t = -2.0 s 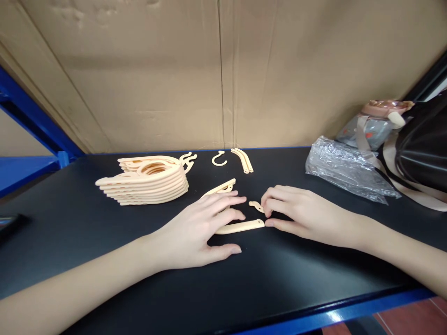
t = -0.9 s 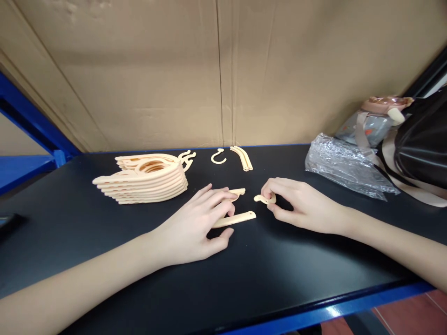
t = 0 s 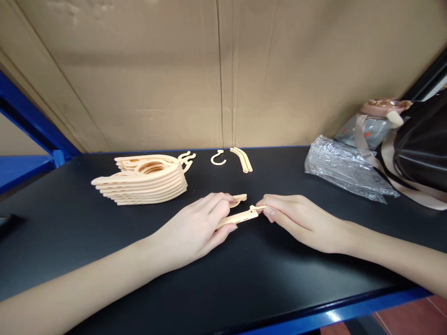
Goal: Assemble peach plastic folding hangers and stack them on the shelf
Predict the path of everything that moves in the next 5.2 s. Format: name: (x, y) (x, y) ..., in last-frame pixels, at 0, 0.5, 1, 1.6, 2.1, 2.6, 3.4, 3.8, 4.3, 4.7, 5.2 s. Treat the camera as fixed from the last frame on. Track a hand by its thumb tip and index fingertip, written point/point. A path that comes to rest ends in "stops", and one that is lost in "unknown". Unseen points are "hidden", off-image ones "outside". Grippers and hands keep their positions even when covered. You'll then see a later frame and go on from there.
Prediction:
peach folding hanger: (234, 217) (237, 217) (235, 213) (236, 216) (237, 219) (238, 220) (228, 219) (228, 231) (221, 231) (219, 234) (225, 218)
peach hanger end piece: (261, 207) (263, 212) (263, 209) (265, 217) (264, 222) (265, 225) (266, 221) (254, 217) (247, 230) (245, 236) (245, 229)
left hand: (234, 223)/(230, 223) (232, 223)/(240, 217) (230, 220)/(239, 213) (233, 221)/(240, 211) (234, 225)/(236, 218) (235, 225)/(234, 219) (237, 227)/(233, 220) (232, 215)/(233, 198) (219, 203)/(225, 186) (223, 201)/(224, 186) (217, 198)/(228, 193)
right hand: (266, 212)/(267, 224) (265, 219)/(261, 228) (265, 216)/(265, 226) (265, 227)/(261, 222) (263, 231)/(266, 223) (265, 232)/(268, 225) (263, 229)/(264, 226) (265, 237)/(258, 234) (267, 272)/(260, 243) (265, 289)/(261, 256) (271, 243)/(251, 242)

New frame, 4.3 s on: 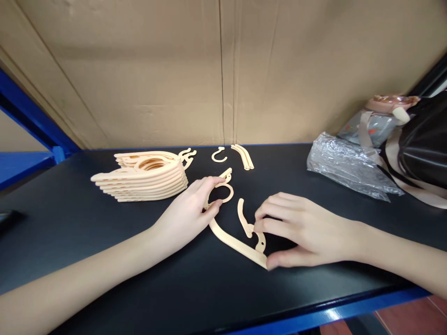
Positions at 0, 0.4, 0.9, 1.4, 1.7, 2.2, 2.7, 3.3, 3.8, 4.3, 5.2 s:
peach folding hanger: (222, 228) (220, 231) (226, 215) (243, 219) (259, 231) (253, 234) (251, 223) (240, 200) (196, 161) (175, 161) (145, 160)
left hand: (220, 200)/(226, 183) (224, 198)/(225, 183) (218, 195)/(229, 190) (224, 206)/(241, 202) (235, 223)/(244, 202) (239, 255)/(249, 198) (238, 240)/(243, 194) (227, 211)/(235, 179) (195, 191)/(204, 151) unknown
right hand: (268, 270)/(261, 241) (267, 287)/(262, 254) (273, 241)/(253, 239) (271, 202)/(259, 200) (269, 199)/(261, 193) (266, 230)/(254, 229) (265, 200)/(262, 199) (268, 194)/(263, 188) (275, 173)/(262, 182) (267, 182)/(259, 191) (265, 190)/(258, 196)

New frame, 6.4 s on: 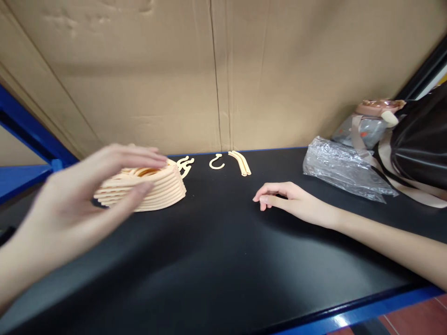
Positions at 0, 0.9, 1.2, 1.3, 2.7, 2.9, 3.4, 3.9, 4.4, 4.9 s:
pair of peach hanger end pieces: (184, 166) (184, 166) (184, 166) (184, 166) (194, 178) (204, 182) (235, 214) (240, 207) stops
right hand: (260, 200)/(255, 204) (234, 184)/(229, 189) (196, 163)/(173, 166) (192, 163)/(170, 165) (205, 170)/(199, 171) (217, 174)/(211, 174) (250, 204)/(246, 206) (252, 209)/(244, 207) stops

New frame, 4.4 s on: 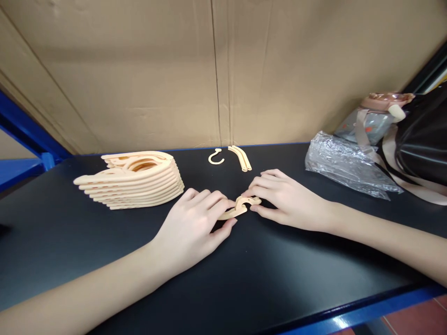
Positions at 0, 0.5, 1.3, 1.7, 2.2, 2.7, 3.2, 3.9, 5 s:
pair of peach hanger end pieces: (238, 207) (240, 207) (235, 202) (238, 199) (235, 200) (235, 200) (236, 200) (234, 190) (229, 195)
peach hanger hook: (215, 157) (215, 157) (215, 157) (215, 157) (209, 158) (244, 160) (286, 219) (281, 219) hidden
peach curved hanger arm: (239, 157) (239, 157) (239, 157) (239, 157) (239, 157) (239, 157) (239, 157) (237, 157) (226, 220)
peach curved hanger arm: (244, 156) (244, 156) (244, 156) (244, 156) (244, 156) (244, 156) (244, 156) (242, 156) (225, 213)
left hand: (233, 215)/(234, 209) (233, 216)/(234, 213) (227, 210)/(229, 207) (231, 216)/(239, 211) (228, 216)/(237, 210) (228, 215)/(236, 210) (230, 212)/(242, 211) (228, 210)/(237, 199) unknown
right hand: (254, 206)/(244, 204) (253, 203)/(243, 202) (249, 201)/(243, 190) (229, 165)/(226, 162) (215, 161)/(217, 165) (253, 178)/(256, 182) (301, 228)/(305, 232) (235, 158)/(246, 150) (247, 218)/(242, 217)

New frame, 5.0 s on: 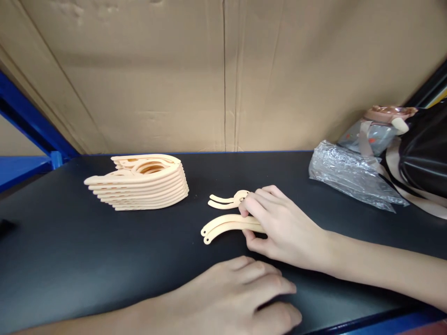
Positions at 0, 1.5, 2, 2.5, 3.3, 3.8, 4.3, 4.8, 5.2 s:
peach hanger hook: hidden (284, 205) (272, 171) (262, 187) (259, 187) (253, 190) stops
peach curved hanger arm: (234, 226) (237, 223) (237, 223) (237, 223) (241, 227) (248, 250) (207, 283) (221, 233) (207, 229)
right hand: (253, 225)/(248, 223) (294, 192)/(286, 195) (269, 191)/(271, 191) (261, 200)/(266, 206) (259, 196)/(260, 194) (257, 200)/(255, 203) (256, 206)/(254, 205) stops

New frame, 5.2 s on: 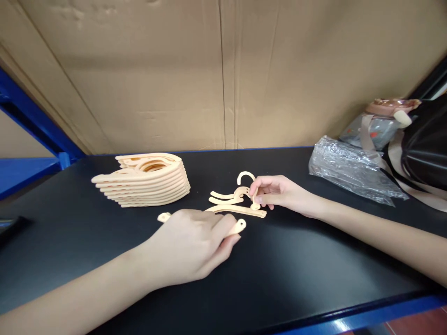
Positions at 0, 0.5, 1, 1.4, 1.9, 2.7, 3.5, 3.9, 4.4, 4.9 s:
peach hanger hook: (251, 184) (257, 187) (258, 189) (257, 194) (257, 196) (256, 194) (258, 192) (257, 191) (260, 183) (228, 170)
peach curved hanger arm: (206, 222) (221, 217) (229, 215) (232, 211) (231, 211) (223, 208) (218, 210) stops
left hand: (231, 233)/(223, 239) (249, 229)/(241, 227) (243, 224)/(246, 222) (244, 225)/(250, 226) (245, 226)/(250, 227) (243, 221)/(248, 220) (239, 220)/(247, 215) (241, 220)/(249, 210) (238, 216)/(244, 204) (230, 208)/(230, 193)
right hand: (252, 202)/(252, 198) (260, 202)/(257, 189) (262, 206)/(257, 196) (261, 212)/(256, 200) (260, 209)/(250, 199) (258, 208)/(249, 200) (260, 209)/(251, 204) (257, 207)/(250, 206) (256, 196)/(249, 192) (255, 222)/(239, 217)

